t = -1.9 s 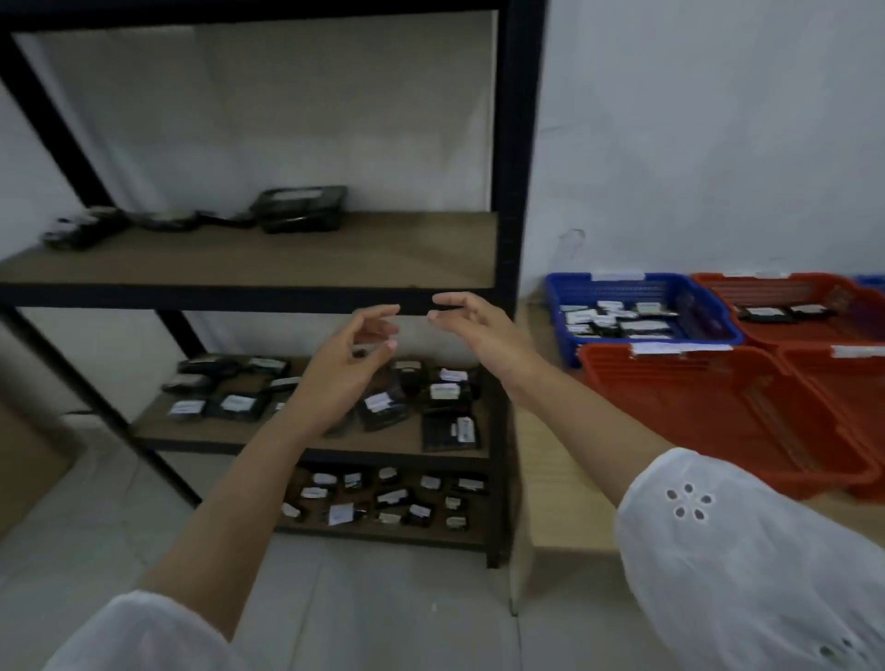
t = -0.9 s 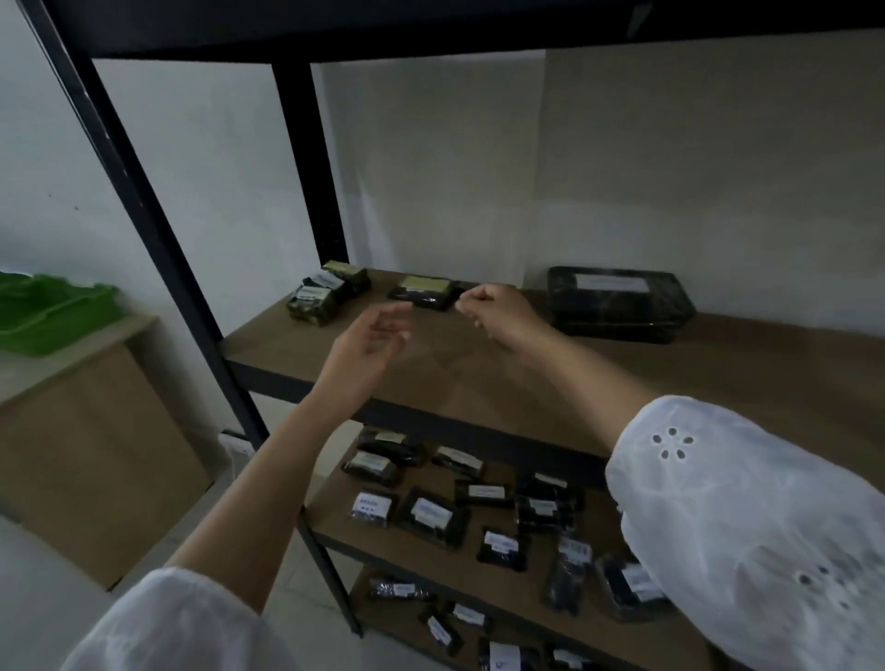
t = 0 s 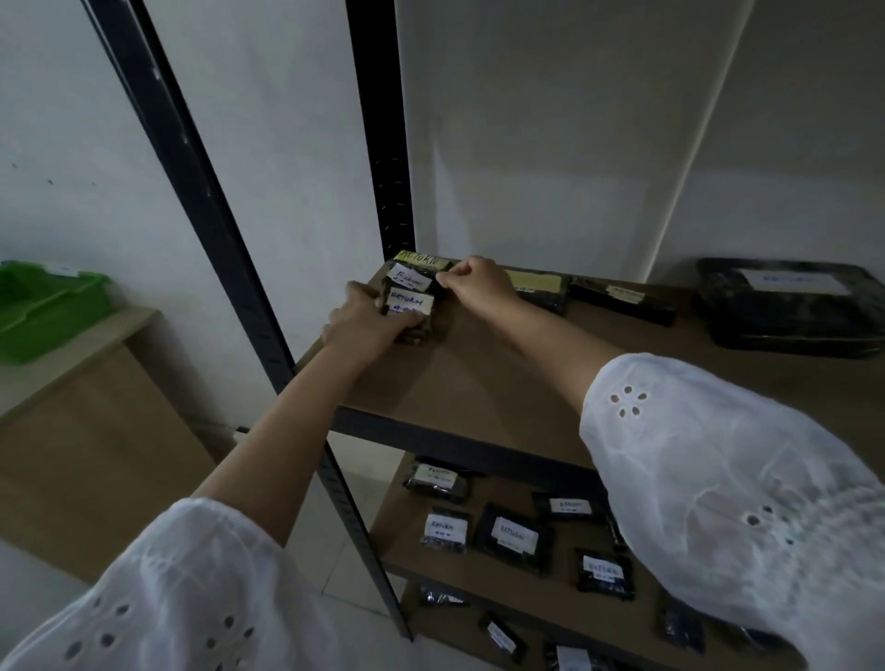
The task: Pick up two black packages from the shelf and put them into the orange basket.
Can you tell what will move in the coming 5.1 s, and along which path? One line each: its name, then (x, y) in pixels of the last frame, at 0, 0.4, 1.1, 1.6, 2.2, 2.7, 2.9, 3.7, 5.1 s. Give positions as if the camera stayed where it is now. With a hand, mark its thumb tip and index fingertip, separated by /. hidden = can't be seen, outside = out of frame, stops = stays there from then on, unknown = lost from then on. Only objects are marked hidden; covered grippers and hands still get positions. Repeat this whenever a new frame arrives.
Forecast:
small olive-black package with white label: (408, 310) (398, 313) (476, 324) outside outside hidden hidden outside outside
small black package with white label: (411, 279) (412, 282) (521, 294) outside outside hidden hidden outside outside
left hand: (419, 308)/(373, 296) (404, 310)/(365, 293) (486, 323)/(450, 300) outside/(834, 406) outside unknown
right hand: (437, 271)/(449, 283) (407, 292)/(414, 272) (513, 295)/(531, 276) outside outside unknown

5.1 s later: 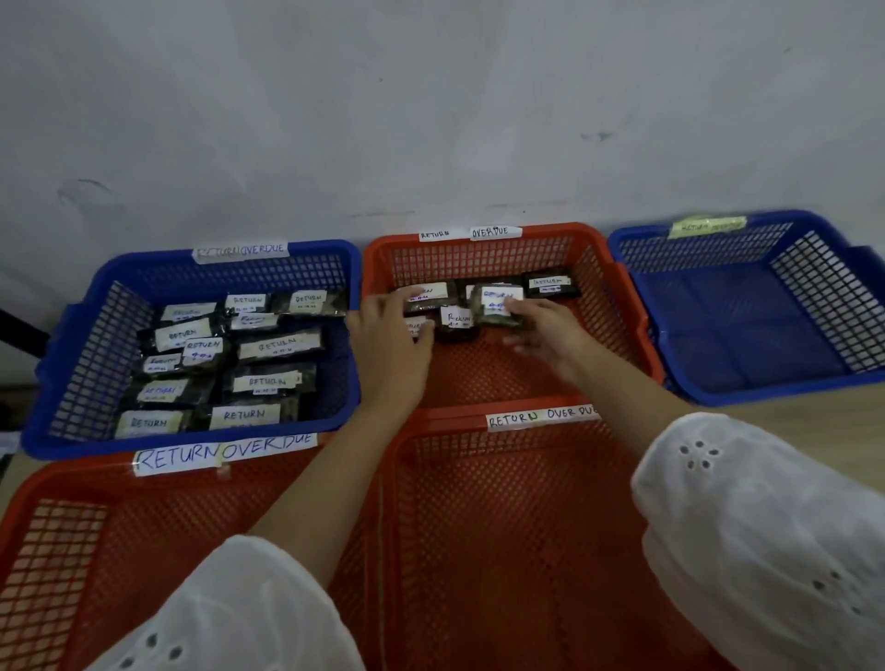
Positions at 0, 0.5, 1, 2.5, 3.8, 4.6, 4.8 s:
left hand: (427, 317)/(411, 283) (392, 340)/(354, 302) (357, 321)/(331, 283) unknown
right hand: (502, 305)/(503, 308) (502, 315)/(509, 323) (502, 294)/(527, 292) unknown

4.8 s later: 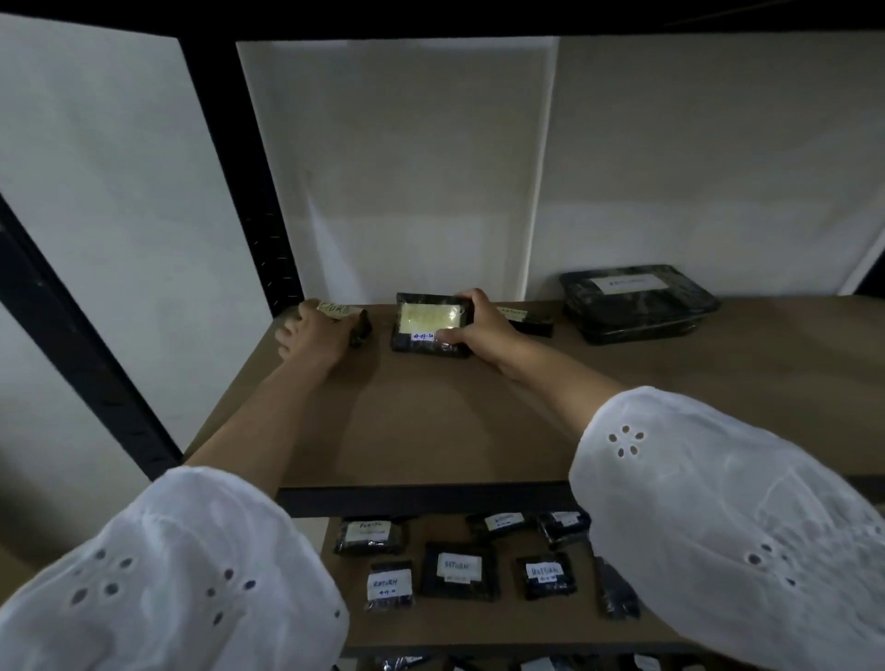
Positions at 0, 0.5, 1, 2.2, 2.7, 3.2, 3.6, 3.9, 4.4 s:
black package with bold yellow RETURN label: (346, 322) (347, 327) (428, 342) outside outside outside outside outside outside
flat black package with pale yellow label: (431, 324) (451, 326) (518, 337) outside outside outside outside outside outside
left hand: (352, 313)/(309, 303) (384, 336)/(323, 306) (443, 347)/(400, 320) outside outside outside outside outside outside
right hand: (435, 338)/(453, 302) (461, 328)/(467, 302) (537, 327)/(536, 297) outside outside outside outside outside outside

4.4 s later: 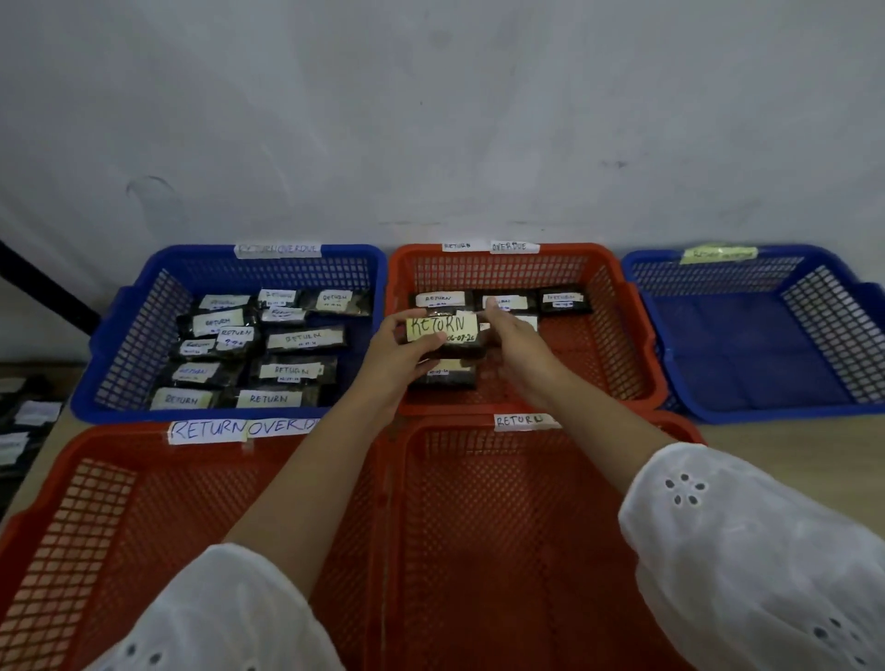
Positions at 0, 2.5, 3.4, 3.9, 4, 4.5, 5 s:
black package with bold yellow RETURN label: (444, 332) (564, 339) (562, 329) (555, 331) stops
left hand: (445, 332)/(430, 312) (412, 346)/(388, 306) (400, 340)/(381, 302) (227, 387)/(240, 342) (145, 439)/(155, 386) outside unknown
right hand: (484, 299)/(463, 319) (583, 350)/(579, 341) (585, 337)/(598, 322) (315, 362)/(360, 309) (212, 416)/(263, 347) outside unknown

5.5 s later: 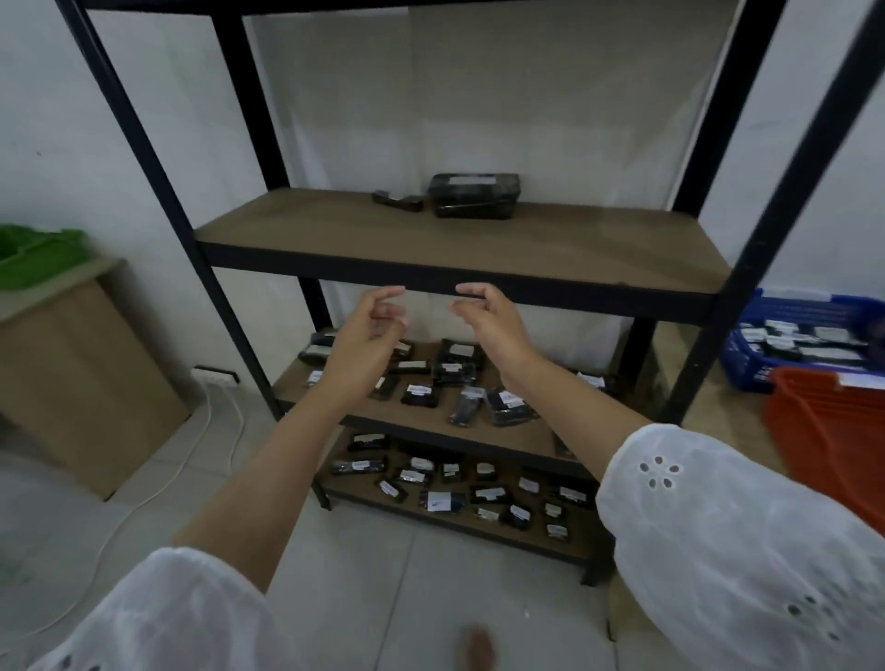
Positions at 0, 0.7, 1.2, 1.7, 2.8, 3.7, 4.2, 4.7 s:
long narrow black package: (397, 201) (392, 194) (387, 210) (357, 257) (455, 400) (446, 394) (523, 420) outside
black rectangular package with white RETURN label: (420, 394) (420, 394) (420, 394) (420, 394) (424, 396) (389, 394) (449, 402) (719, 457)
left hand: (405, 316)/(404, 287) (365, 204)/(363, 183) (350, 204)/(352, 184) (335, 258)/(335, 238) (420, 391)/(411, 383) (387, 395)/(382, 386) (429, 384)/(435, 378) (693, 435)/(691, 425)
right hand: (450, 300)/(453, 287) (400, 207)/(403, 197) (394, 220)/(397, 199) (370, 277)/(366, 250) (468, 400)/(474, 397) (463, 396)/(468, 398) (571, 429)/(558, 427) outside

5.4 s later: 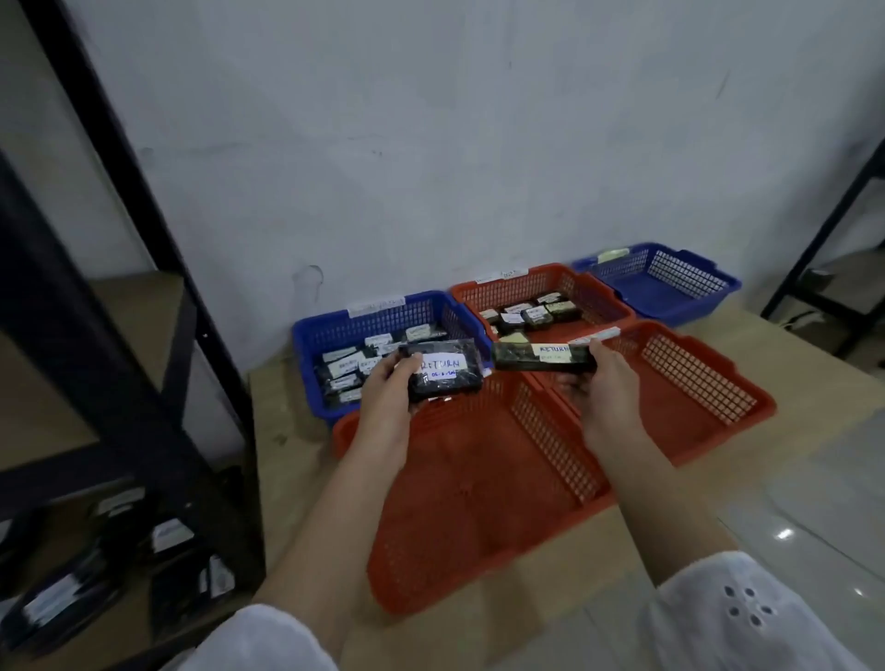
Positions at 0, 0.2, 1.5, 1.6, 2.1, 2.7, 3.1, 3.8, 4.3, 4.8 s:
long narrow black package: (545, 356) (560, 319) (526, 362) (526, 363) (528, 363) (528, 363) (528, 363) hidden hidden hidden
black rectangular package with white RETURN label: (442, 368) (477, 330) (504, 322) (505, 320) (528, 311) (544, 339) stops
left hand: (419, 356)/(418, 349) (455, 322)/(454, 317) (492, 317)/(485, 315) (492, 317)/(489, 312) (519, 305)/(513, 303) (489, 335)/(466, 314) (495, 330)/(471, 313) (445, 355)/(454, 334) (269, 605)/(282, 564) outside
right hand: (592, 341)/(578, 348) (599, 306)/(588, 312) (539, 355)/(548, 354) (539, 357)/(551, 351) (533, 295)/(522, 306) (546, 330)/(549, 333) (548, 334)/(559, 337) (486, 339)/(485, 318) (309, 558)/(318, 510) outside

